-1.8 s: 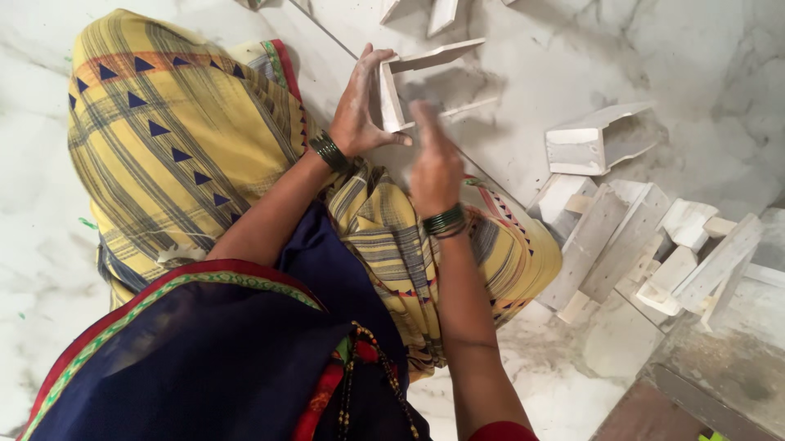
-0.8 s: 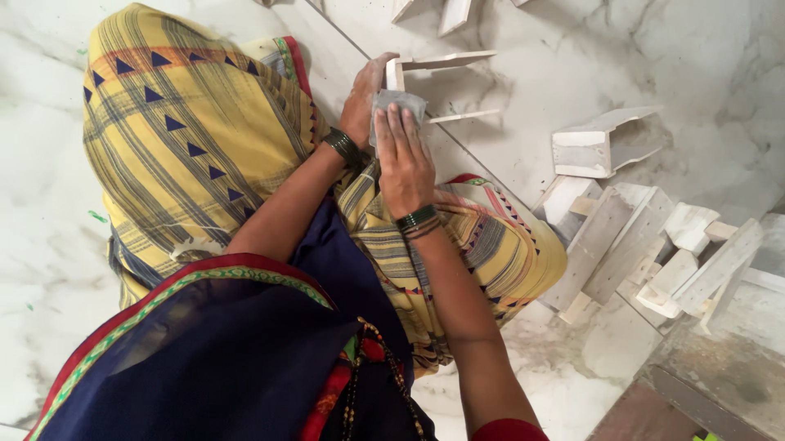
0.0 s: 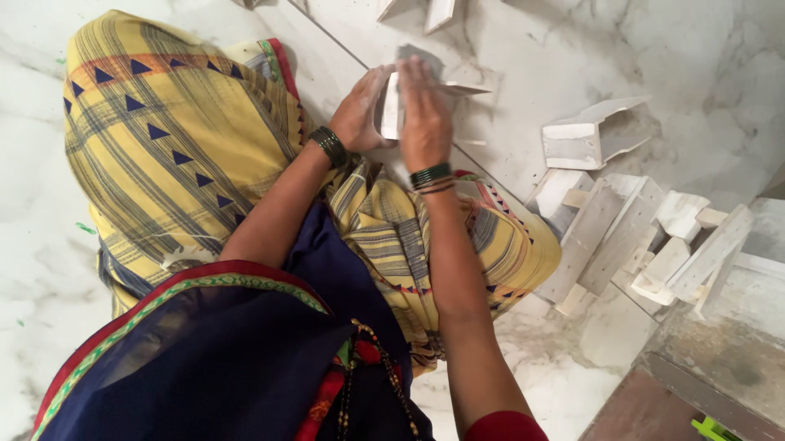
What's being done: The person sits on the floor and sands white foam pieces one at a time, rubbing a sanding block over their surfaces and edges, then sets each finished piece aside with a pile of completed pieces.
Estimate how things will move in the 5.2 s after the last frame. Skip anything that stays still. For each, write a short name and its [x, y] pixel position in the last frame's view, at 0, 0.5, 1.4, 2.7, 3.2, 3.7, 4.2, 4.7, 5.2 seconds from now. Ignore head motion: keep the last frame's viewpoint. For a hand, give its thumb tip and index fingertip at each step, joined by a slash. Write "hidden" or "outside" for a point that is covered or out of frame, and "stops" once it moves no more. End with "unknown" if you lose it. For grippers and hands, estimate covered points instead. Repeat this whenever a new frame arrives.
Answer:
gray sandpaper pad: [420, 66] [432, 70] [528, 120] [599, 97] [420, 71] [406, 107] [459, 106] [480, 90] [512, 72]
white U-shaped foam piece: [423, 105] [426, 104] [433, 100] [443, 67] [412, 32] [371, 31] [438, 54] [447, 53] [460, 79]
left hand: [402, 141]/[397, 60] [403, 137]/[400, 61] [404, 141]/[403, 44] [418, 123]/[390, 44] [379, 77]/[408, 67] [325, 31]/[375, 10] [370, 56]/[429, 44] [432, 113]/outside [426, 112]/[443, 59]
right hand: [429, 103]/[408, 59] [430, 105]/[424, 65] [530, 125]/[534, 104] [616, 123]/[632, 117] [429, 110]/[423, 66] [439, 134]/[417, 93] [439, 112]/[466, 83] [474, 104]/[482, 83] [512, 94]/[511, 64]

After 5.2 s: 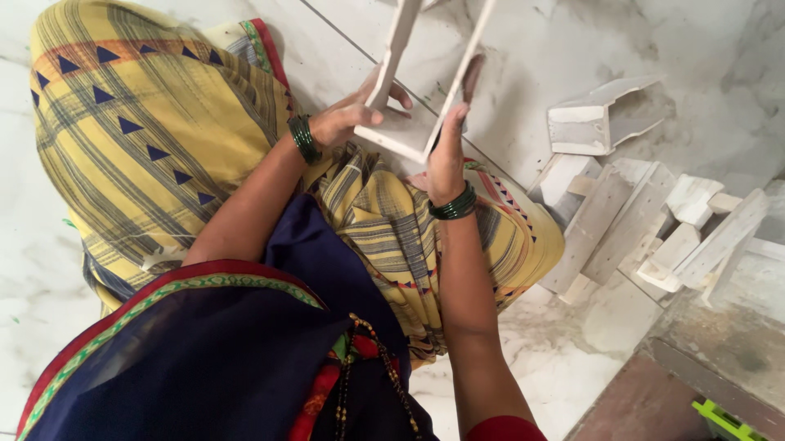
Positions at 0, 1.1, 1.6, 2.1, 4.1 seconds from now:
gray sandpaper pad: [470, 81] [702, 146] [691, 146] [665, 144] [721, 128]
white U-shaped foam piece: [421, 83] [580, 101] [601, 86] stops
white U-shaped foam piece: outside outside outside hidden [612, 94]
left hand: [378, 124]/[401, 63] [605, 117]/[566, 90] [624, 86]/[626, 37] unknown
right hand: [466, 106]/[472, 70] [736, 187]/[720, 143] [732, 182]/[712, 141] [700, 176]/[687, 137] [673, 133]/[733, 124]

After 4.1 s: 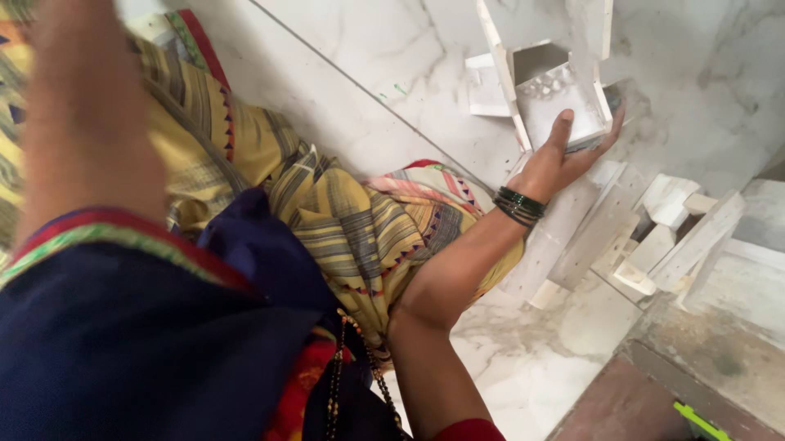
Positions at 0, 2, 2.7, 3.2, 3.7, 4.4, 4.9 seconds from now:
gray sandpaper pad: [610, 108] [552, 81] [560, 87] [556, 82] [504, 77] [474, 44] [454, 34]
white U-shaped foam piece: [552, 76] [489, 52] [496, 49] [490, 56] [435, 50] [409, 35] [390, 47]
right hand: [565, 114]/[622, 104] [513, 80]/[572, 74] [523, 89]/[578, 72] [523, 90]/[572, 67] [471, 82]/[519, 53] [444, 57]/[487, 26] [431, 48]/[469, 16]

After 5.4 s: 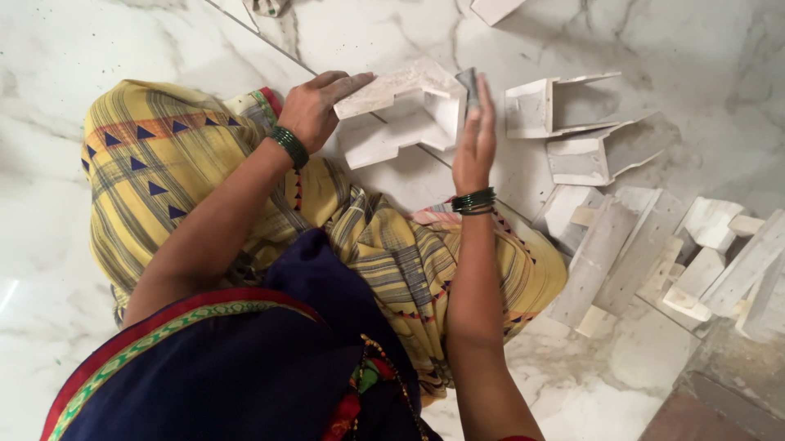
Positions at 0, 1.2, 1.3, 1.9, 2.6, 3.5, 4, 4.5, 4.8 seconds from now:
gray sandpaper pad: [469, 91] [484, 104] [483, 98] [435, 84] [465, 86] [416, 85] [416, 83] [418, 81] [468, 92]
white U-shaped foam piece: [405, 113] [424, 104] [428, 112] [427, 122] stops
left hand: [329, 102]/[371, 72] [368, 116]/[380, 90] [381, 135]/[400, 95] [397, 183]/[411, 120] [398, 192]/[408, 141] [394, 195]/[409, 144] [392, 195]/[407, 144] [395, 189]/[403, 142] [393, 189]/[405, 134]
right hand: [477, 108]/[488, 75] [468, 129]/[482, 93] [464, 122]/[480, 86] [441, 119]/[437, 82] [457, 110]/[455, 75] [435, 120]/[418, 84] [430, 120]/[416, 83] [420, 111]/[410, 82] [462, 122]/[463, 95]

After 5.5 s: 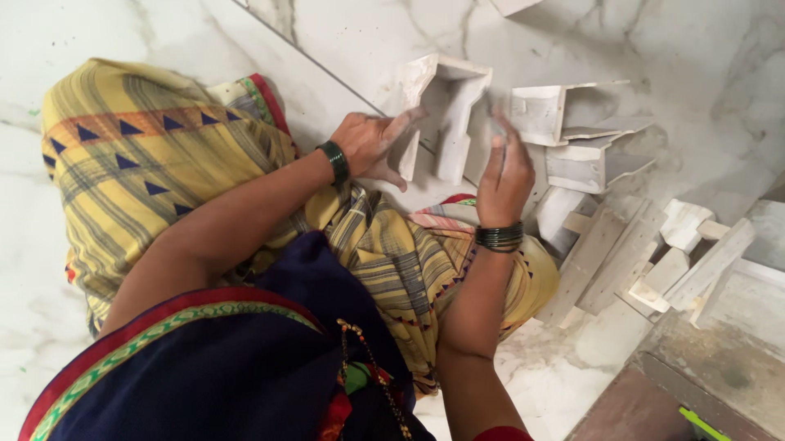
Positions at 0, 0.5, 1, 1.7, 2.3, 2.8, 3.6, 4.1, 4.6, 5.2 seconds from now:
gray sandpaper pad: [495, 120] [418, 136] [434, 135] [370, 110] [464, 135] [415, 138] [489, 132] [445, 102] [411, 112] [357, 125]
white U-shaped foam piece: [442, 115] [439, 117] [438, 112] [446, 114] [449, 103] [451, 100] [428, 76] [429, 80] [402, 109] [383, 90]
left hand: [401, 189]/[418, 110] [405, 193]/[399, 112] [404, 191]/[392, 134] [406, 176]/[400, 132] [409, 177]/[414, 102] [400, 162]/[422, 100] [365, 123]/[402, 62] [401, 164]/[405, 91] [368, 100]/[358, 103] [318, 74]/[324, 67]
right hand: [494, 133]/[492, 108] [455, 154]/[427, 121] [441, 137]/[430, 112] [401, 124]/[374, 96] [478, 158]/[474, 120] [419, 169]/[403, 133] [490, 159]/[491, 124] [459, 129]/[457, 90] [422, 156]/[408, 119] [373, 151]/[357, 126]

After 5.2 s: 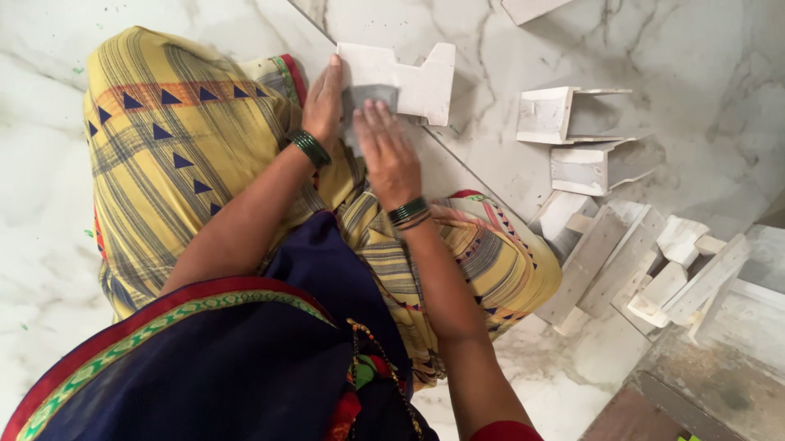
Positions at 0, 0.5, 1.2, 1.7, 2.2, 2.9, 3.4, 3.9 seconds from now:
gray sandpaper pad: [369, 110] [397, 95] [470, 97] [477, 107] [499, 111] [494, 99] [478, 100] [498, 96]
white U-shaped foam piece: [395, 83] [425, 113] [429, 115] [422, 102] [431, 105] [431, 76] [430, 73] [438, 102]
left hand: [336, 61]/[341, 59] [364, 71]/[378, 103] [387, 90]/[390, 115] [379, 70]/[383, 88] [405, 106]/[404, 97] [379, 94]/[373, 78] [384, 97]/[378, 77] [383, 118]/[395, 108]
right hand: [382, 138]/[369, 110] [405, 133]/[392, 100] [459, 132]/[465, 92] [473, 141]/[478, 101] [496, 122]/[510, 103] [485, 118]/[493, 105] [470, 145]/[474, 103] [493, 127]/[501, 95]

